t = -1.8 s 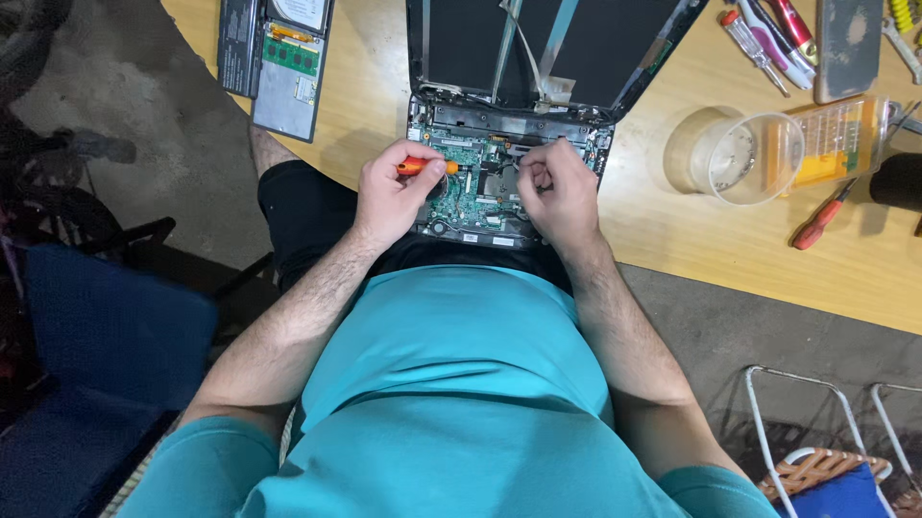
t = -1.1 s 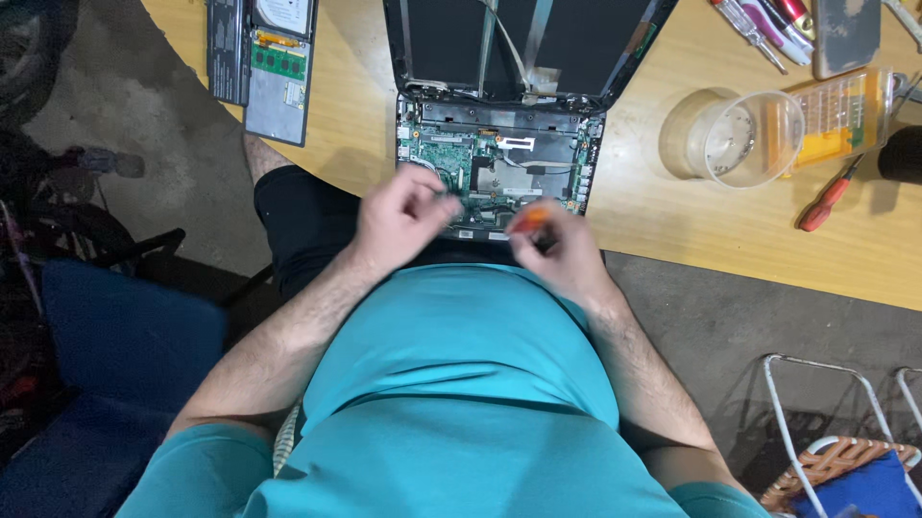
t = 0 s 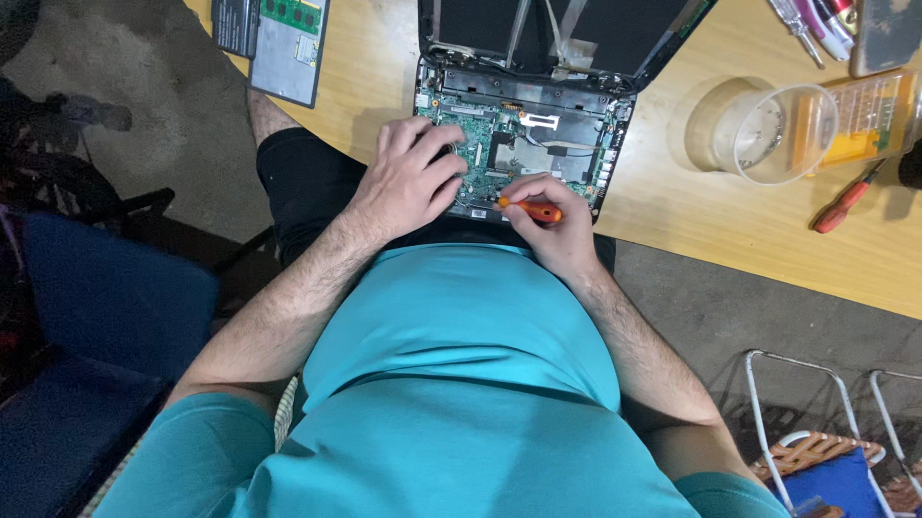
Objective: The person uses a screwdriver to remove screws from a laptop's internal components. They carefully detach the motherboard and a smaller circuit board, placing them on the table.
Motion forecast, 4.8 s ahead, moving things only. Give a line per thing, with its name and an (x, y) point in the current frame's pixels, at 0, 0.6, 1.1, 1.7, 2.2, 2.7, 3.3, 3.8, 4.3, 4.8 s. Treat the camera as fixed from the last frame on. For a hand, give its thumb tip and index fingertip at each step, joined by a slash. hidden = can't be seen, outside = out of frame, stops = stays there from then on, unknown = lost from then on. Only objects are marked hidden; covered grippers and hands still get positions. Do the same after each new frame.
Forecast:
orange and red handled screwdriver: (529, 209) (520, 206) (519, 205) (520, 205) (518, 204) (519, 204) (602, 190) (594, 191) (548, 193) (567, 186)
left hand: (459, 178)/(459, 170) (455, 185)/(455, 183) (458, 184)/(456, 182) (457, 185)/(456, 183) (457, 187)/(457, 183) (457, 185)/(456, 182) (455, 142)/(447, 138) (436, 128)/(431, 131) (445, 142)/(436, 146) (475, 184)/(472, 182)
right hand: (504, 208)/(508, 200) (502, 204)/(505, 203) (499, 202)/(504, 201) (497, 203)/(506, 204) (497, 201)/(507, 203) (497, 200)/(503, 204) (595, 178)/(603, 188) (575, 183)/(582, 179) (544, 198)/(551, 192) (546, 191)/(561, 189)

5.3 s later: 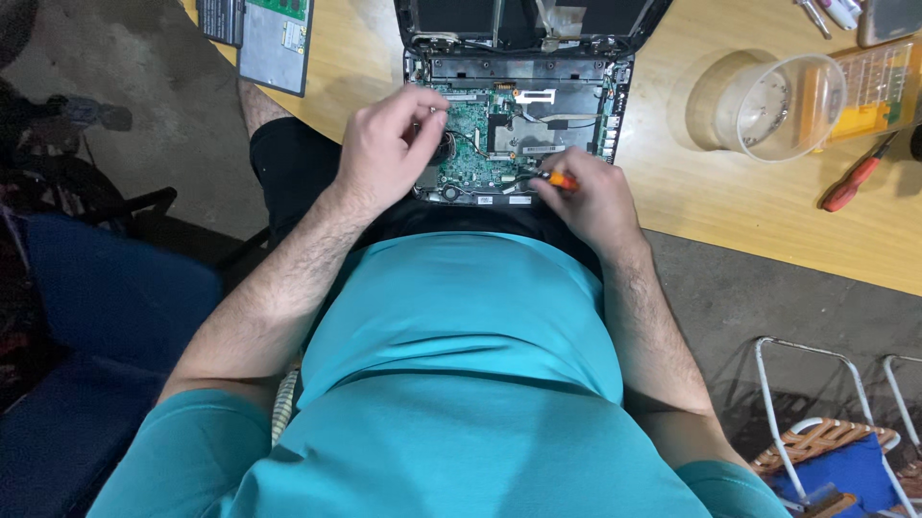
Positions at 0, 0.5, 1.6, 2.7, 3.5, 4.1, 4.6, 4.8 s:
orange and red handled screwdriver: (558, 180) (625, 149) (557, 204) (560, 200) (579, 201) (555, 193) (555, 186) (563, 187)
left hand: (436, 118)/(446, 110) (525, 201)/(521, 168) (513, 206)/(518, 167) stops
right hand: (538, 183)/(556, 181) (616, 145)/(614, 135) (527, 187)/(549, 193) (533, 178)/(556, 190) (555, 168)/(564, 173) (540, 156)/(544, 158) (544, 153)/(548, 155) (550, 157)/(551, 159)

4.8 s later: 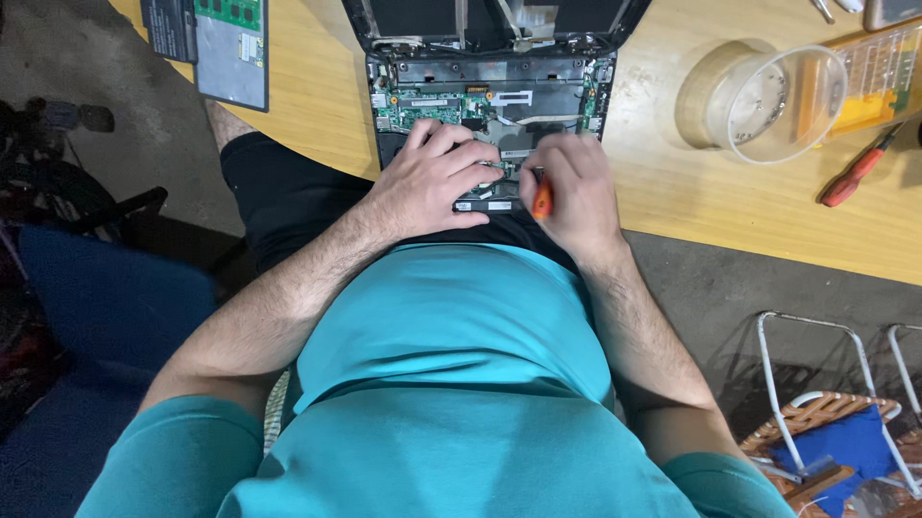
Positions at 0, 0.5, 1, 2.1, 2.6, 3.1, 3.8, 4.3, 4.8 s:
orange and red handled screwdriver: (542, 196) (547, 204) (543, 204) (532, 196) (604, 191) (631, 223) (596, 205) (587, 203) (505, 209)
left hand: (487, 217)/(491, 176) (488, 217)/(491, 175) (489, 216)/(493, 175) (491, 220)/(485, 177) (366, 152)/(358, 140) (377, 156)/(369, 124) (374, 148)/(371, 123) stops
right hand: (527, 164)/(528, 167) (519, 192)/(541, 192) (517, 187)/(538, 194) (516, 168)/(517, 163) (587, 164)/(607, 148) (622, 189)/(639, 187) (593, 180)/(601, 189) (573, 184)/(588, 199) (483, 200)/(494, 202)

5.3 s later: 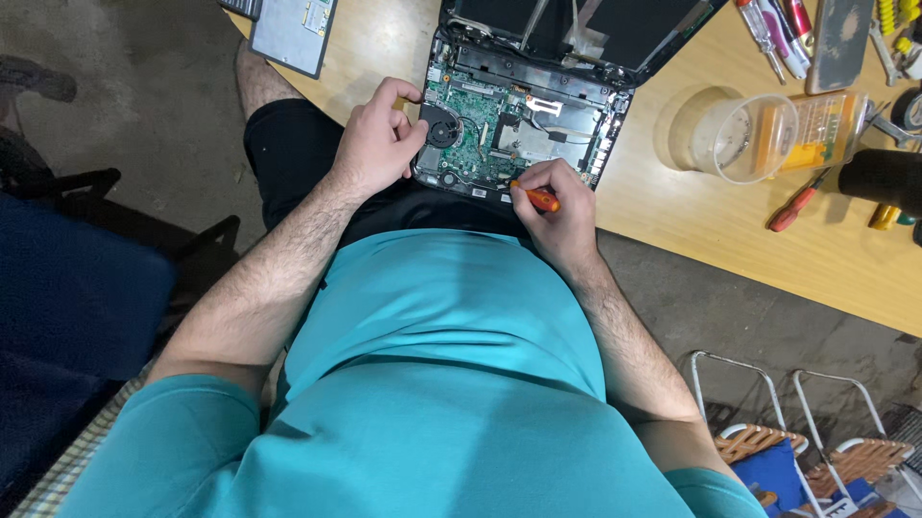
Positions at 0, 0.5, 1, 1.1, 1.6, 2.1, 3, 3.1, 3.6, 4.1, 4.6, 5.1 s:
orange and red handled screwdriver: (534, 196) (482, 178) (480, 179) (481, 179) (476, 179) hidden hidden hidden hidden (449, 167) stops
left hand: (423, 126)/(419, 106) (429, 143)/(417, 105) (434, 156)/(417, 107) stops
right hand: (513, 186)/(526, 190) (464, 176)/(474, 177) (462, 177)/(472, 177) (462, 177)/(473, 176) (461, 180)/(467, 179) (449, 175)/(451, 165) (440, 171)/(448, 160) (440, 177)/(438, 158) (449, 170)/(444, 154) (446, 180)/(441, 149) (448, 162)/(451, 145) (450, 171)/(445, 156)

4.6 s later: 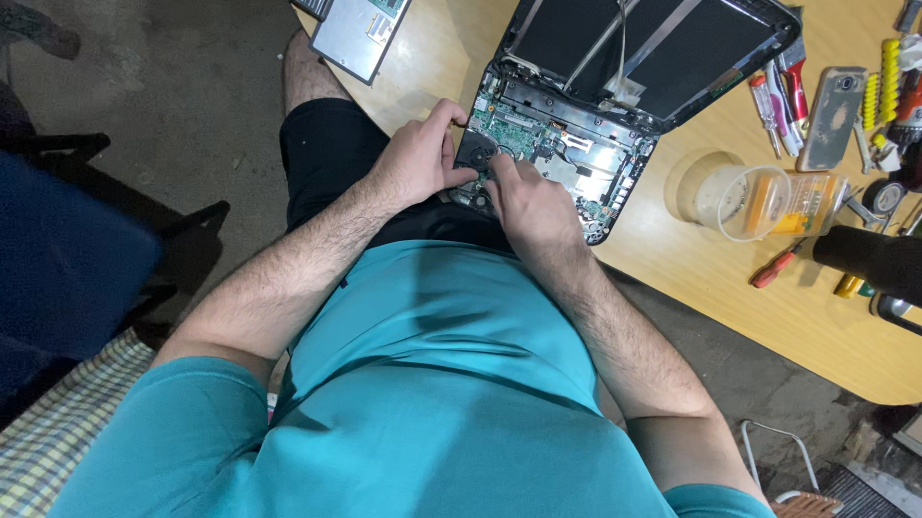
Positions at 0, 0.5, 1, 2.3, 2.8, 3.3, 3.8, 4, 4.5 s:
orange and red handled screwdriver: (491, 189) (494, 190) (530, 202) (646, 213) (713, 224) (774, 235) (721, 237) (684, 233) (578, 221)
left hand: (471, 179)/(462, 127) (472, 179)/(462, 126) (476, 180)/(468, 115) (474, 151)/(471, 106) (473, 135)/(465, 99) (469, 139)/(460, 108) (467, 139)/(457, 108) (464, 144)/(453, 115) (479, 172)/(480, 131)
right hand: (489, 184)/(493, 168) (488, 192)/(485, 177) (517, 206)/(518, 194) (642, 222)/(645, 199) (765, 235)/(771, 231) (771, 217)/(770, 210) (710, 224)/(719, 221) (699, 224)/(706, 223) (568, 230)/(565, 203)

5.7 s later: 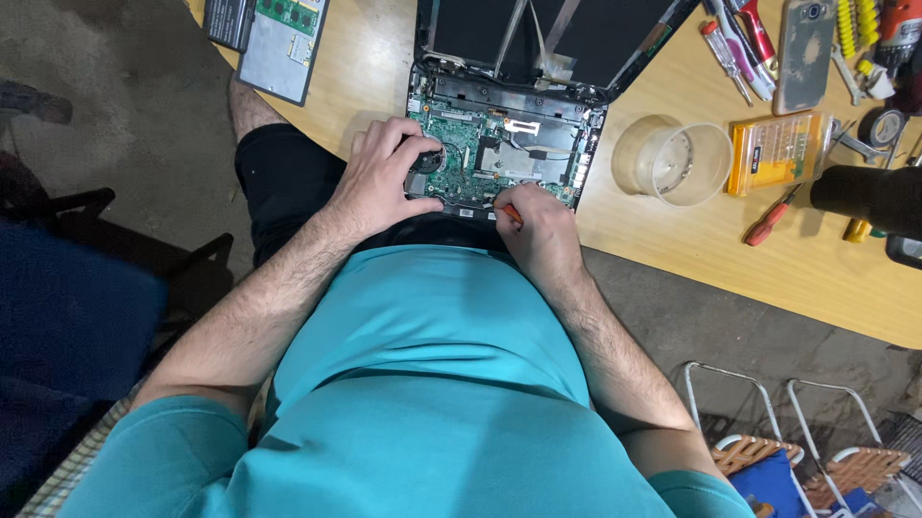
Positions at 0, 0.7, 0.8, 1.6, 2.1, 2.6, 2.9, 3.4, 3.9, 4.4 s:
orange and red handled screwdriver: (511, 214) hidden hidden hidden (485, 201) (508, 203) (525, 207) (517, 202) (506, 205) (523, 208)
left hand: (437, 208)/(436, 148) (434, 207)/(436, 147) (436, 207)/(436, 147) (435, 207)/(435, 146) (435, 208)/(435, 147) (435, 209)/(436, 146) (435, 208)/(435, 147) (454, 192)/(451, 168) (475, 196)/(479, 186) (474, 195)/(472, 193)
right hand: (505, 207)/(497, 208) (488, 200)/(496, 188) (487, 198)/(490, 189) (484, 195)/(492, 185) (491, 199)/(482, 191) (508, 208)/(499, 192) (515, 208)/(514, 197) (521, 198)/(520, 192) (510, 200)/(507, 193) (491, 216)/(493, 191)

